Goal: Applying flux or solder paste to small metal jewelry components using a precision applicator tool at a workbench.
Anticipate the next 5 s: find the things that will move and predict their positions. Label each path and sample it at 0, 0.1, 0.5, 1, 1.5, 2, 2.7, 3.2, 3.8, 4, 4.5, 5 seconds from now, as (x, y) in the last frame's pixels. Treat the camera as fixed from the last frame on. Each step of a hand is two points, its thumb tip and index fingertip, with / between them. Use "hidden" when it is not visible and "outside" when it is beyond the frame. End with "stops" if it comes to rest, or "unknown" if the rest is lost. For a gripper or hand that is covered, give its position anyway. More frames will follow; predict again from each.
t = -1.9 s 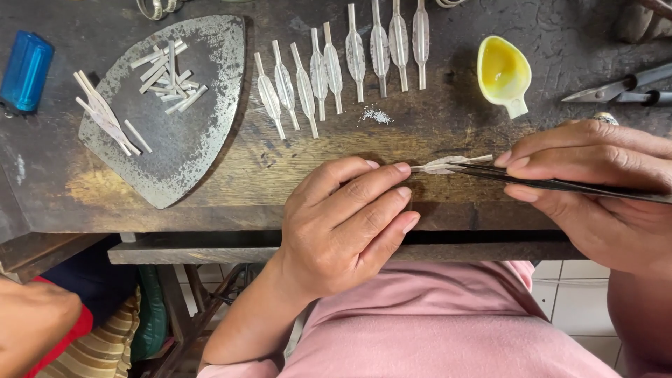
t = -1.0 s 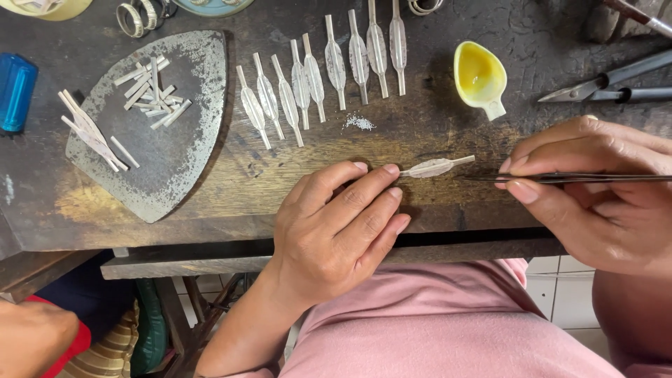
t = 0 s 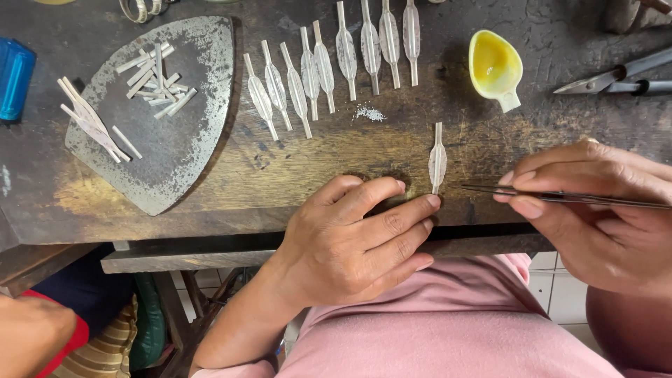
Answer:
metal tweezers: (578, 198) (575, 205) (564, 205) (570, 199) (580, 197) (581, 187) (586, 199) (582, 195) (600, 189) (592, 187) (574, 187) (571, 188)
leaf-shaped silver ring blank: (437, 164) (437, 164) (438, 164) (439, 164) (450, 166) (450, 181) (452, 187) (452, 182) (448, 169) (446, 166) (442, 160) (441, 161)
left hand: (437, 250)/(429, 222) (436, 253)/(428, 224) (438, 252)/(430, 224) (436, 252)/(432, 225) (450, 252)/(440, 225) (445, 243)/(435, 228) (450, 236)/(440, 220) (451, 234)/(441, 215) (449, 216)/(420, 210) (452, 215)/(411, 213) (451, 209)/(409, 211) (448, 204)/(411, 209)
right hand: (515, 192)/(514, 181) (506, 198)/(509, 189) (496, 198)/(499, 189) (504, 188)/(507, 184) (516, 189)/(519, 182) (517, 187)/(522, 180) (526, 201)/(532, 186) (525, 197)/(523, 184) (527, 179)/(535, 166) (521, 180)/(528, 168) (505, 176)/(516, 168) (501, 174)/(510, 171)

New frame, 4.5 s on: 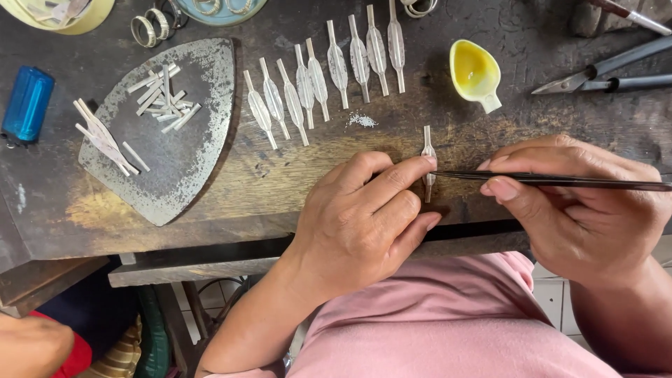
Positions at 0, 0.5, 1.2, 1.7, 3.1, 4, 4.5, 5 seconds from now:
metal tweezers: (551, 181) (549, 182) (549, 186) (552, 186) (551, 206) (545, 204) (577, 198) (598, 192)
left hand: (440, 208)/(400, 212) (436, 203)/(402, 210) (426, 214)/(394, 216) (427, 228)/(393, 227) (440, 256)/(398, 246) (440, 252)/(402, 242) (442, 258)/(407, 240) (443, 245)/(404, 232)
right hand: (488, 175)/(497, 166) (484, 173)/(492, 169) (484, 173)/(495, 176) (489, 175)/(499, 170) (484, 191)/(491, 189) (485, 189)/(491, 187) (516, 193)/(510, 192) (538, 185)/(541, 176)

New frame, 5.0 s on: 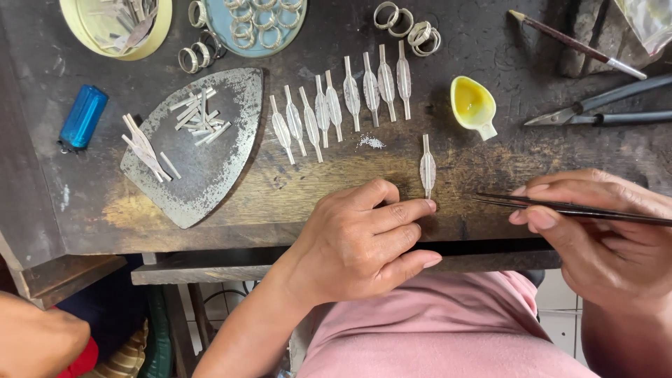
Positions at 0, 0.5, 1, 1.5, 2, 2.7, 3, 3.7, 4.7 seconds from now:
metal tweezers: (583, 211) (586, 217) (570, 216) (569, 215) (582, 178) (547, 67) (536, 80) stops
leaf-shaped silver ring blank: (427, 171) (424, 138) (418, 108) stops
left hand: (440, 252)/(406, 240) (438, 216)/(398, 209) (428, 179)/(391, 177) (428, 177)/(394, 175) (423, 180)/(387, 179) (436, 212)/(370, 215) (434, 211)/(373, 212) (438, 211)/(376, 212) (435, 210)/(369, 214)
right hand: (529, 203)/(532, 195) (532, 216)/(531, 200) (533, 213)/(529, 199) (532, 217)/(530, 200) (538, 181)/(531, 162) (496, 67)/(493, 59) (487, 83)/(488, 67) (487, 86)/(488, 71) (496, 90)/(492, 80)

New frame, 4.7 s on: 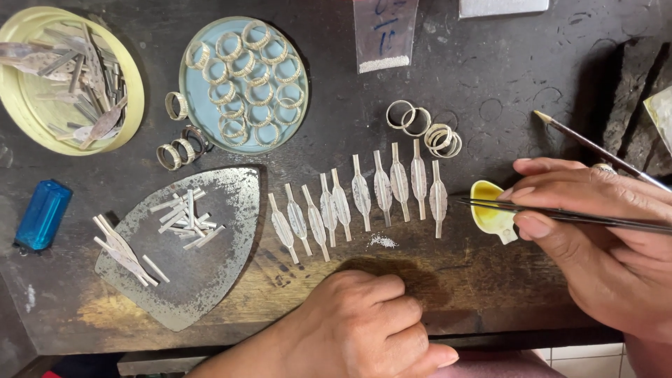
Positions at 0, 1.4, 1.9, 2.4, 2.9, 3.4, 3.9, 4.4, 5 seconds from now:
metal tweezers: (572, 216) (521, 162) (529, 166) stops
thin brown-handled brush: (606, 153) (606, 153) (606, 153) (587, 163) (565, 348) outside (557, 359) (560, 351) (615, 363)
left hand: (463, 350)/(389, 345) outside (431, 366)/outside (434, 376)/outside outside (460, 374)/(450, 323) (472, 357)/(465, 339) (451, 349)/(450, 345) outside/(421, 354)
right hand: (526, 217)/(521, 199) (517, 189)/(538, 172) outside (622, 193)/(618, 190) outside/(554, 367) outside (542, 377)/(527, 355) outside/(545, 359) outside/(597, 369)

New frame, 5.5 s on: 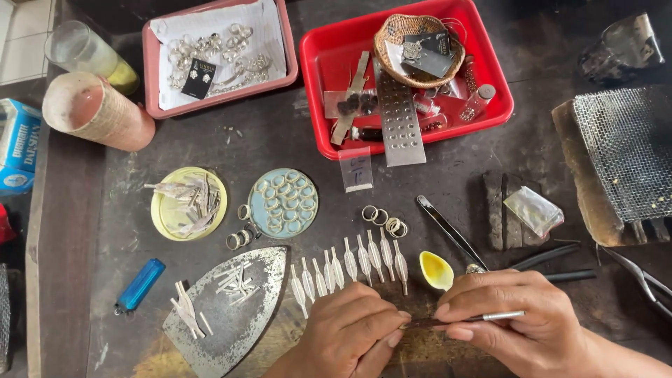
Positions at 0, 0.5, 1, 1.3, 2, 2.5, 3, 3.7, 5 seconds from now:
thin brown-handled brush: (459, 321) (466, 316) (476, 306) (462, 313) (456, 323) (480, 300) (458, 318) (470, 309) (456, 322)
left hand: (400, 325)/(406, 317) (406, 346)/(395, 312) (408, 335)/(398, 338) (407, 339)/(400, 321) (404, 341)/(398, 339) (401, 345)/(392, 349) (408, 333)/(402, 325) (381, 338)/(359, 354) (403, 350)/(387, 358)
right hand: (447, 334)/(445, 317) (457, 328)/(454, 310) (460, 310)/(460, 309) (454, 324)/(441, 312) (442, 336)/(436, 323) (459, 310)/(455, 308) (441, 336)/(428, 320) (453, 323)/(445, 312) (443, 332)/(435, 319)

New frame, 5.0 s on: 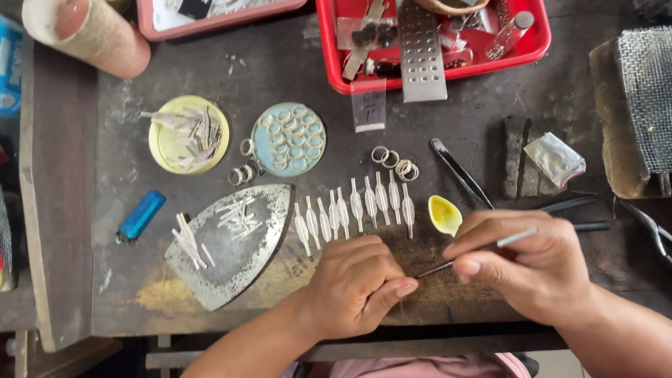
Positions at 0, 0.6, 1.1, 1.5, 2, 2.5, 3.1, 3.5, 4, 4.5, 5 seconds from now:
thin brown-handled brush: (469, 255) (519, 205) (517, 210) (506, 214) (500, 215) (503, 212) (516, 247) (511, 252) (518, 223) (507, 219) (508, 220)
silver band ring: (380, 154) (380, 154) (383, 154) (384, 152) (382, 151) (384, 204) (388, 282) (392, 279) (399, 269) stops
left hand: (412, 281)/(393, 291) (360, 245)/(335, 276) (377, 153)/(377, 153) (347, 151)/(363, 158) (353, 151)/(369, 160) (366, 203)/(375, 209) (380, 277)/(386, 274) (386, 271)/(390, 263) (390, 263)/(395, 256) stops
right hand: (454, 266)/(445, 255) (494, 201)/(490, 203) (490, 209)/(488, 202) (485, 215)/(479, 215) (479, 215)/(473, 220) (485, 211)/(478, 209) (495, 269)/(476, 243) (503, 263)/(493, 242) (518, 225)/(511, 218) (500, 210)/(504, 215) (501, 210)/(503, 217)

